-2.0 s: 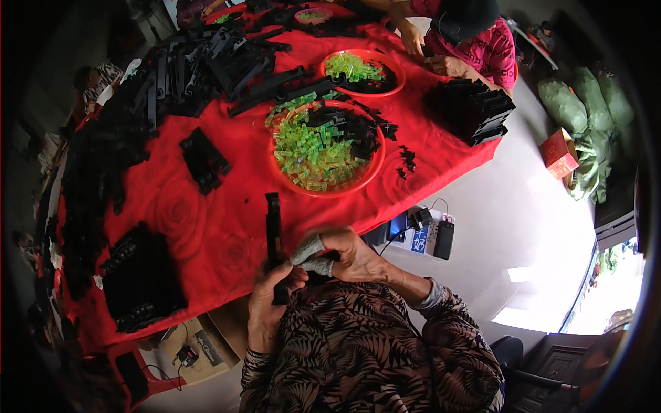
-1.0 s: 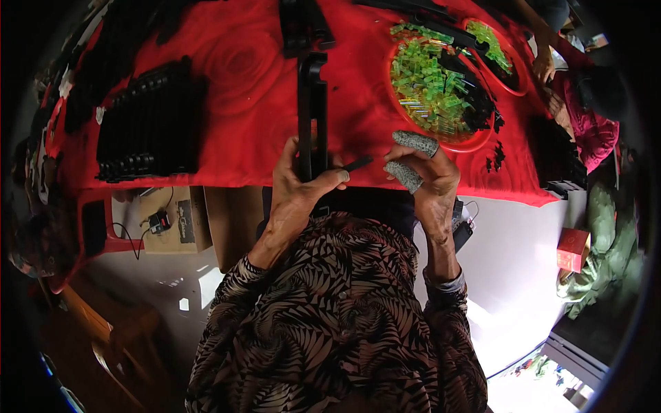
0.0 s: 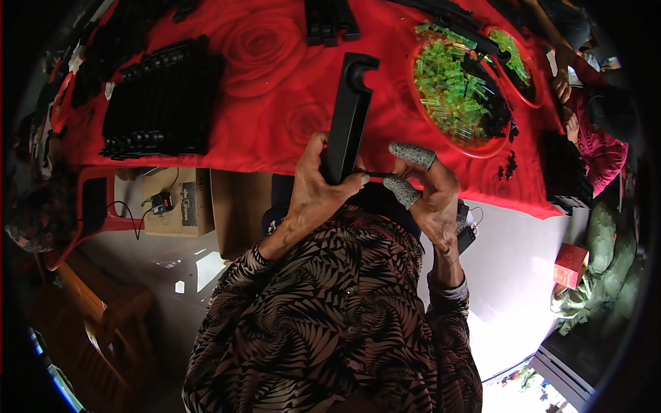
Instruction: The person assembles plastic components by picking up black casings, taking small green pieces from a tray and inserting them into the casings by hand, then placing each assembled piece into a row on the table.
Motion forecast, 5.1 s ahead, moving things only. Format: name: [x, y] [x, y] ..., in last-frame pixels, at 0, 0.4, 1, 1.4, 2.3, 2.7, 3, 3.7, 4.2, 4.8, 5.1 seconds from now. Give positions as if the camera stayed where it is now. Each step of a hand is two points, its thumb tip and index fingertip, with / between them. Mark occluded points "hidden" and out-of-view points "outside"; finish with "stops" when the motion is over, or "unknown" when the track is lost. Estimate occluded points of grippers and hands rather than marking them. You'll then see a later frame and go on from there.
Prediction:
long black plastic casing: [347, 120] [337, 126] [349, 187] [345, 194] [348, 192] [354, 183] [356, 180] [354, 180] [356, 178] [371, 179] [373, 178]
left hand: [362, 175]/[344, 150] [360, 164]/[347, 150] [332, 177]/[351, 198] [335, 180]/[346, 210] [336, 182]/[348, 199] [345, 191]/[350, 197] [349, 206]/[349, 190] [336, 195]/[340, 183] [346, 190]/[344, 185] [357, 196]/[359, 195] [359, 193]/[358, 198]
right hand: [391, 182]/[396, 149] [399, 172]/[415, 138] [377, 180]/[372, 147] [369, 187]/[362, 150] [375, 190]/[368, 154] [364, 201]/[367, 173] [362, 200]/[364, 172] [353, 201]/[362, 177] [363, 193]/[367, 172] [394, 152]/[397, 131] [401, 150]/[401, 128]

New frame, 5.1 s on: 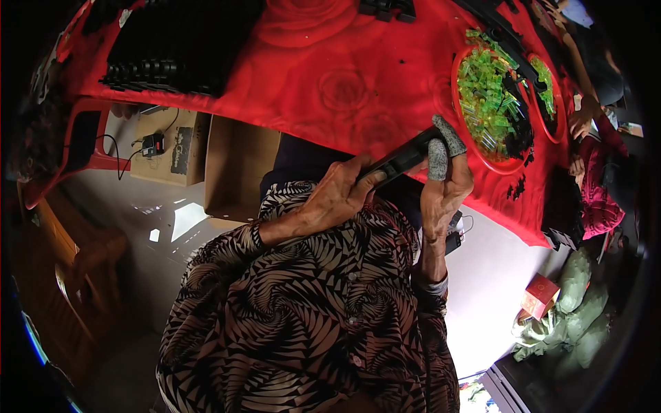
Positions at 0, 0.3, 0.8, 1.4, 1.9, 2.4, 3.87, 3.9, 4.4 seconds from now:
long black plastic casing: [397, 163] [400, 165] [395, 167] [397, 175] [409, 169] [410, 168] [400, 175] [401, 175] [395, 176]
left hand: [377, 175]/[372, 180] [386, 172]/[368, 184] [388, 172]/[367, 191] [390, 179]/[377, 198] [383, 185]/[389, 174] [372, 179]/[382, 168] [374, 183]/[385, 162] [378, 186]/[388, 162] [374, 182]/[375, 182]
right hand: [434, 143]/[439, 122] [433, 147]/[438, 127] [427, 152]/[433, 130] [426, 162]/[437, 140] [454, 160]/[461, 138] [461, 162]/[471, 143] [443, 172]/[457, 151] [441, 173]/[455, 152] [432, 169]/[451, 152]

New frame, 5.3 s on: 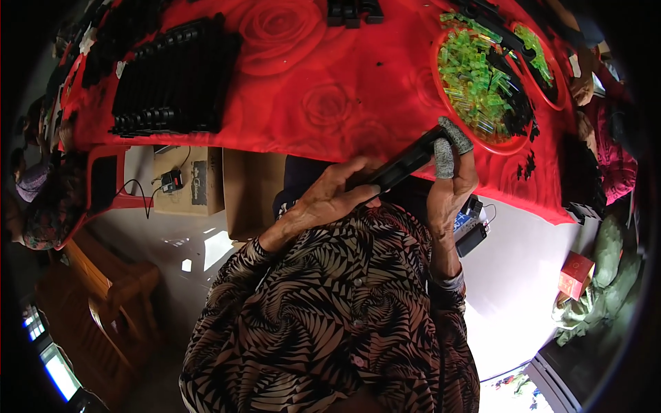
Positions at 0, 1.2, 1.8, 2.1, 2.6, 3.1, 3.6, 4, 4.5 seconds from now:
long black plastic casing: [400, 167] [381, 151] [390, 153] [382, 147] [378, 149] [385, 150] [399, 153] [359, 129] [278, 79]
left hand: [375, 185]/[388, 165] [371, 171]/[372, 160] [388, 181]/[383, 150] [379, 178]/[378, 151] [371, 182]/[374, 155] [379, 178]/[377, 149] [391, 182]/[385, 149] [346, 147]/[347, 127] [287, 107]/[263, 84]
right hand: [439, 143]/[444, 124] [381, 194]/[395, 159] [386, 198]/[403, 150] [384, 196]/[394, 157] [378, 195]/[386, 174] [382, 196]/[393, 156] [393, 191]/[400, 157] [428, 165]/[439, 145] [425, 158]/[424, 140]

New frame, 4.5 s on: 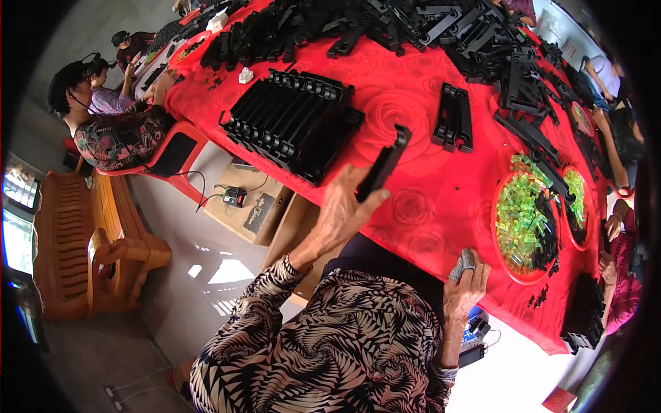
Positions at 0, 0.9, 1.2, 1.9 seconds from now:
long black plastic casing: [380, 168] [333, 132] [334, 131] [331, 143]
left hand: [384, 195]/[373, 168] [335, 144]/[330, 134] [330, 142]/[329, 134] [429, 140]/[434, 130]
right hand: [461, 270]/[466, 256] [460, 268]/[465, 259] [455, 274]/[461, 269] [451, 276]/[461, 261]

